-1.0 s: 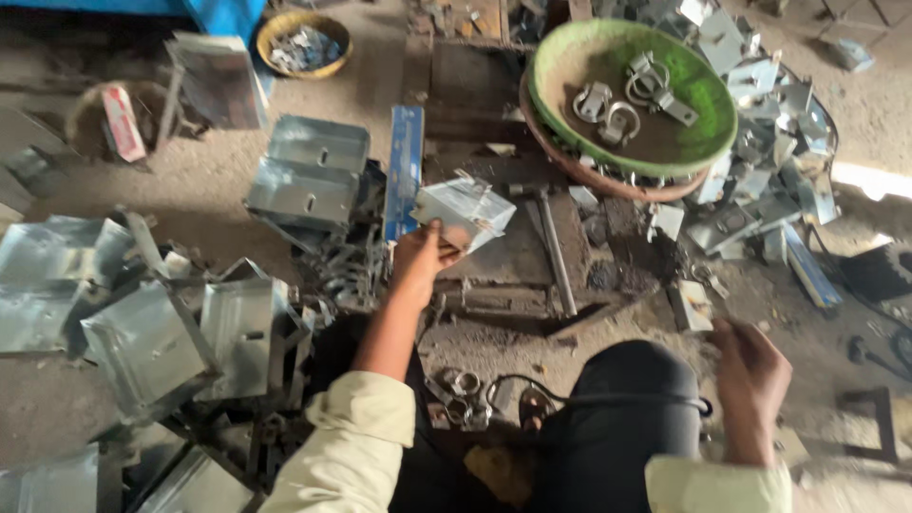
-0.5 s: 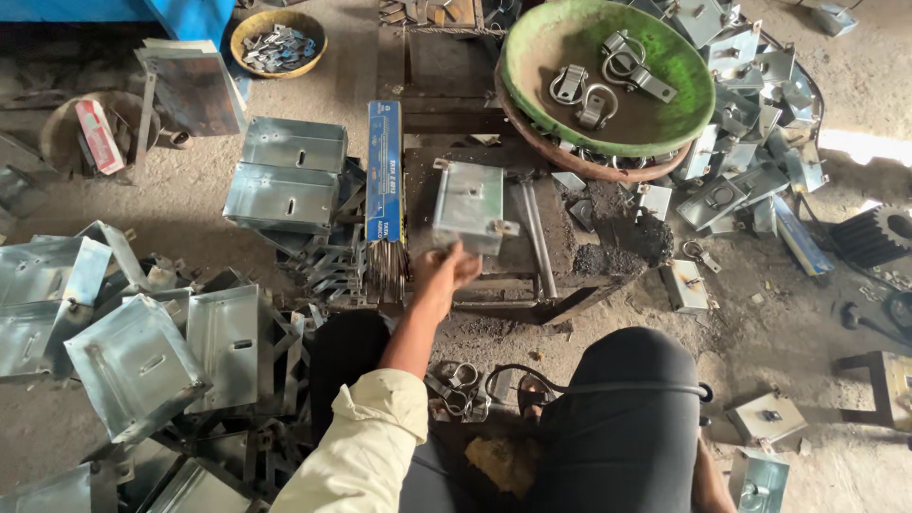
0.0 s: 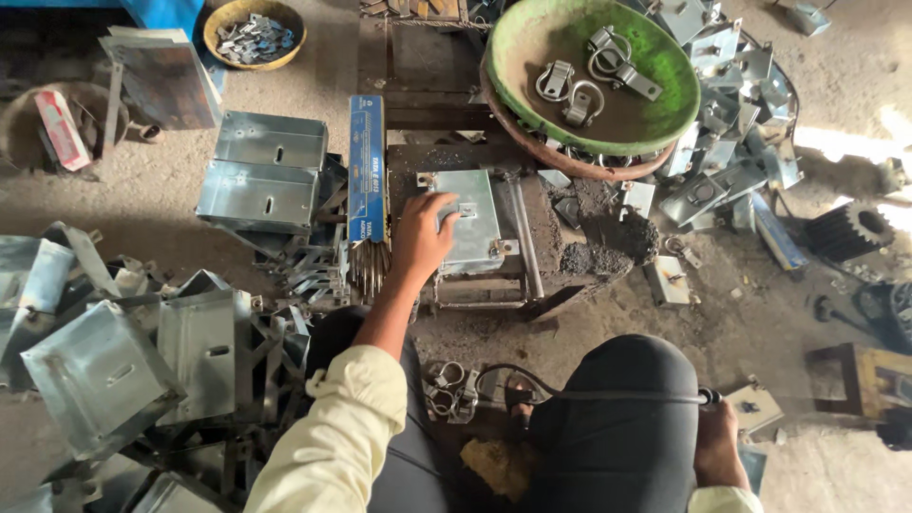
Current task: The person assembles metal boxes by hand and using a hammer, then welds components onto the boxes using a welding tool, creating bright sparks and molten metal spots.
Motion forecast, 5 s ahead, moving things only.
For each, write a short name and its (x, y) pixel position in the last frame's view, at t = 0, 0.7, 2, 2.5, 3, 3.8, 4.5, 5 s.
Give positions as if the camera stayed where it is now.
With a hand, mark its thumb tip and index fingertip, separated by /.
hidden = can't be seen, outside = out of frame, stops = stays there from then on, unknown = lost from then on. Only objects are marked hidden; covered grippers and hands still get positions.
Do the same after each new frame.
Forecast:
red and black welding electrode holder: (710, 402) (538, 238) (497, 239) (498, 238) (500, 240) (498, 240) (691, 341) (675, 401)
left hand: (456, 213)/(454, 197) (456, 202)/(461, 194) (451, 204)/(457, 197) (449, 203)/(457, 196) (450, 208)/(458, 195) (447, 203)/(458, 193) (468, 207)/(443, 193) (488, 256)/(412, 234)
right hand: (719, 382)/(675, 379) (501, 284)/(531, 255) (457, 287)/(503, 249) (460, 287)/(503, 249) (458, 289)/(488, 247) (457, 290)/(497, 250) (712, 383)/(689, 353) (634, 385)/(634, 391)

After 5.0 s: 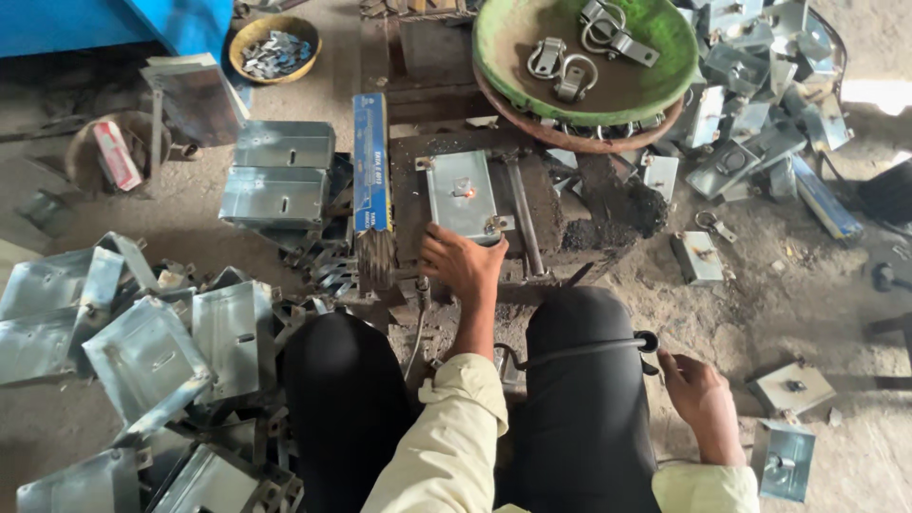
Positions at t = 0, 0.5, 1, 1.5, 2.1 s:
metal box with ring latch: (465, 197) (436, 216) (481, 241) (468, 224) (487, 207)
left hand: (503, 237)/(427, 222) (378, 250)/(447, 237) (420, 279)/(502, 280) (414, 286)/(494, 268) (445, 254)/(438, 176)
right hand: (667, 353)/(670, 359) (582, 344)/(589, 319) (497, 203)/(496, 156) (618, 325)/(624, 310) (689, 356)/(682, 356)

